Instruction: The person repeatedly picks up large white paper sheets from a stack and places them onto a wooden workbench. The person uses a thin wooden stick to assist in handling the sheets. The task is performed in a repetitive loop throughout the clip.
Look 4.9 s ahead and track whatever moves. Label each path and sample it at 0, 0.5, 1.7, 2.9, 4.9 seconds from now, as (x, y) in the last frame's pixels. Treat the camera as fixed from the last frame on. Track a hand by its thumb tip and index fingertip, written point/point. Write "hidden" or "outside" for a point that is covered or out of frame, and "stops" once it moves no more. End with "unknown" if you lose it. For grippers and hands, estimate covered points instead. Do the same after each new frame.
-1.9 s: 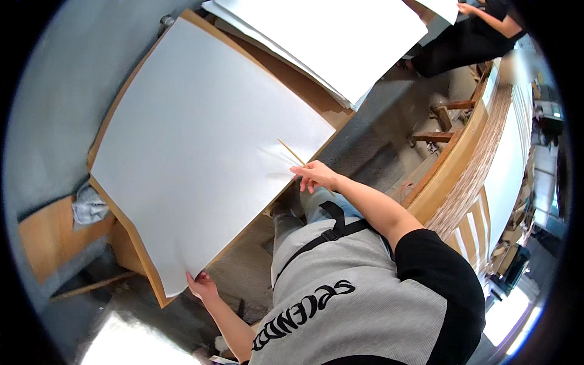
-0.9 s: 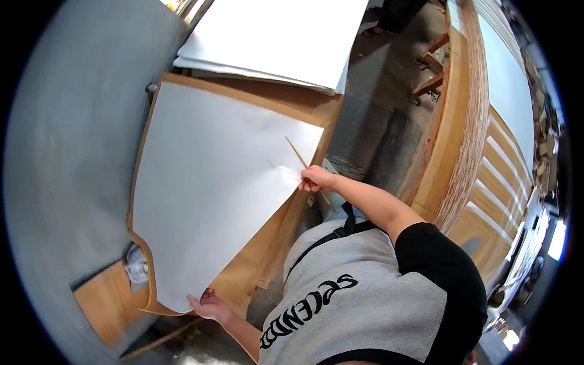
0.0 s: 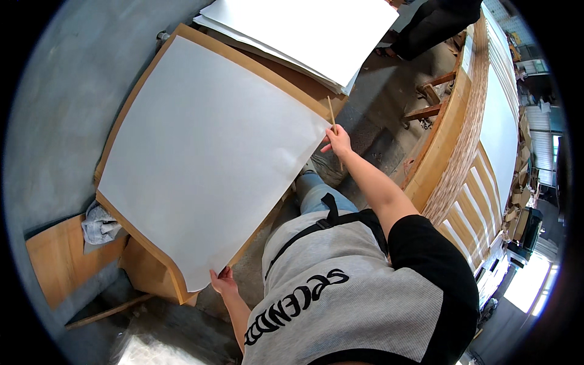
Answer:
thin wooden stick: (335, 132) (336, 148) hidden (524, 212) (461, 156)
white sheet with brown backing sheets: (208, 153) (207, 154) hidden (539, 132) (494, 129)

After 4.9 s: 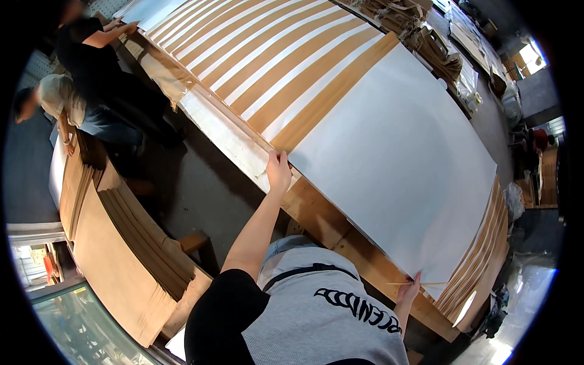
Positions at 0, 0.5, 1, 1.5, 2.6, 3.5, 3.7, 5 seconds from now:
thin wooden stick: (416, 284) (413, 283) (413, 282) (411, 282) (409, 281) (413, 280) (414, 280) (363, 348)
white sheet with brown backing sheets: (397, 164) (394, 162) (393, 160) (413, 175) (426, 190) (414, 175) (406, 175) (412, 165)
left hand: (284, 152)/(284, 159) (281, 150)/(282, 158) (279, 150)/(279, 157) (332, 199)/(336, 195) (326, 200)/(328, 199) (325, 175)/(325, 180) (326, 176)/(327, 180) (359, 338)/(351, 332)
right hand: (422, 273)/(420, 268) (421, 273)/(420, 267) (419, 273)/(418, 267) (415, 272)/(414, 267) (413, 272)/(404, 273) (416, 269)/(410, 268) (415, 269)/(409, 269) (357, 352)/(352, 349)

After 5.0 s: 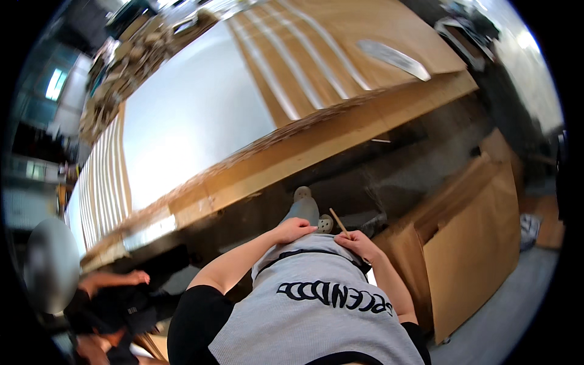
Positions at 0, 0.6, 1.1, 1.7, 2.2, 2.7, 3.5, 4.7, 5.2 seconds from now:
thin wooden stick: (344, 230) (419, 202) (432, 132) (425, 145) (420, 141) (432, 183) (465, 217) (503, 232) (504, 222)
bunch of brown paper sheets: (474, 251) (474, 251) (474, 251) (474, 251) (474, 251) (474, 251) (474, 251) (499, 245) (494, 243)
left hand: (315, 229)/(307, 234) (411, 188)/(395, 188) (414, 124)/(407, 129) (433, 133)/(434, 142) (467, 161)/(464, 152) (464, 165)/(452, 157) (483, 171)/(481, 173) (500, 173)/(502, 184) (503, 186)/(503, 189)
right hand: (338, 241)/(334, 243) (413, 208)/(408, 213) (436, 139)/(434, 145) (435, 126)/(434, 125) (428, 139)/(423, 135) (432, 174)/(431, 174) (465, 218)/(461, 217) (504, 230)/(504, 230) (504, 222)/(503, 224)

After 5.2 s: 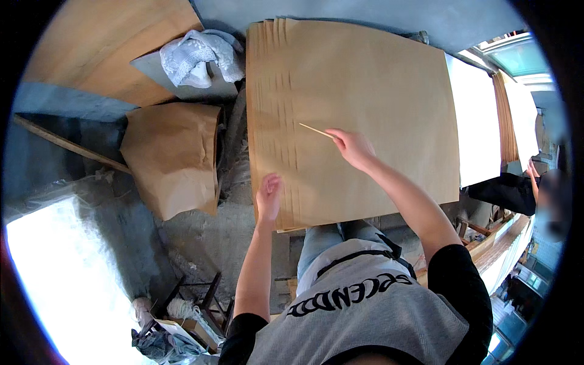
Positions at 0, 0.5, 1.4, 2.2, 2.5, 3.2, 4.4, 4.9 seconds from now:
thin wooden stick: (328, 135) (392, 208) (433, 207) (432, 182) (453, 193) (460, 189) (475, 173) (469, 185)
bunch of brown paper sheets: (365, 119) (377, 134) (429, 149) (425, 135) (445, 151) (415, 136) (416, 144) (415, 137)
large white paper sheet: (474, 119) (474, 119) (474, 119) (474, 119) (474, 119) (465, 127) stops
left hand: (280, 183)/(277, 176) (291, 193)/(289, 187) (339, 199)/(342, 201) (335, 198)/(335, 203) (330, 212)/(336, 215) (325, 216)/(326, 220) (337, 217)/(339, 220) (335, 216)/(337, 218)
right hand: (340, 141)/(332, 134) (394, 210)/(393, 210) (430, 198)/(426, 203) (424, 185)/(422, 189) (453, 187)/(448, 191) (456, 189)/(456, 191) (468, 168)/(471, 170) (479, 169)/(476, 173)

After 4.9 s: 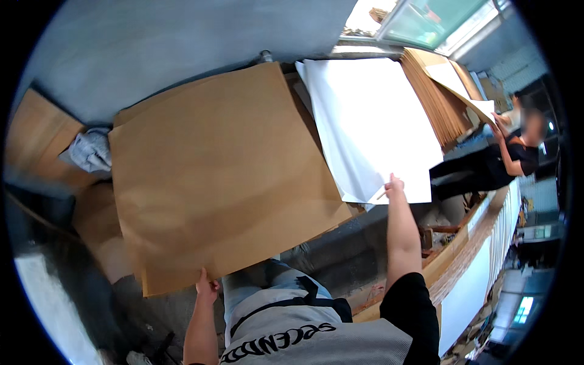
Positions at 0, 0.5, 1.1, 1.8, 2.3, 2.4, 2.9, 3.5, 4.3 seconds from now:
thin wooden stick: (384, 193) (281, 119) (173, 279) (334, 215) (361, 194) (375, 188) (331, 209) (328, 195) (345, 226)
bunch of brown paper sheets: (224, 173) (196, 185) (149, 251) (293, 235) (300, 226) (303, 225) (290, 236) (282, 246) (148, 247)
large white paper sheet: (370, 128) (338, 137) (185, 195) (209, 186) (210, 182) (210, 185) (207, 186) (211, 177) (223, 197)
large white paper sheet: hidden hidden (357, 131) (357, 131) (368, 128) stops
left hand: (202, 268)/(208, 270) (209, 264)/(215, 266) (223, 268)/(229, 270) (209, 274)/(216, 273) (202, 273)/(209, 274) (202, 273)/(210, 274) (206, 273)/(214, 274) (218, 282)/(219, 280) (178, 284)/(186, 284)
right hand: (392, 169)/(390, 175) (265, 134)/(268, 136) (175, 284)/(180, 280) (332, 197)/(328, 197) (359, 186)/(358, 182) (369, 185)/(369, 182) (324, 203)/(321, 204) (319, 194)/(322, 198) (339, 218)/(339, 221)

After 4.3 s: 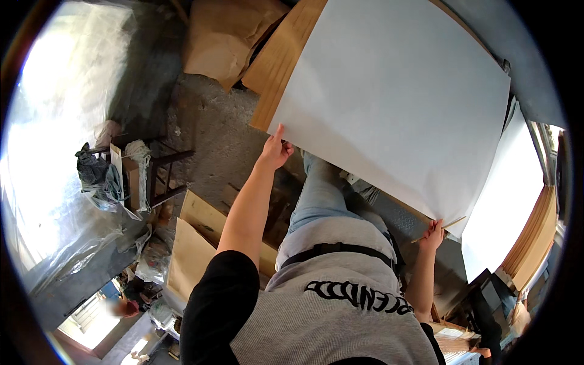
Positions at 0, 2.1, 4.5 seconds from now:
thin wooden stick: (438, 230) (427, 227) outside
bunch of brown paper sheets: (287, 68) (309, 46) hidden
large white paper sheet: (397, 105) (413, 116) hidden
right hand: (442, 220)/(439, 222) (428, 220)/(422, 220) unknown

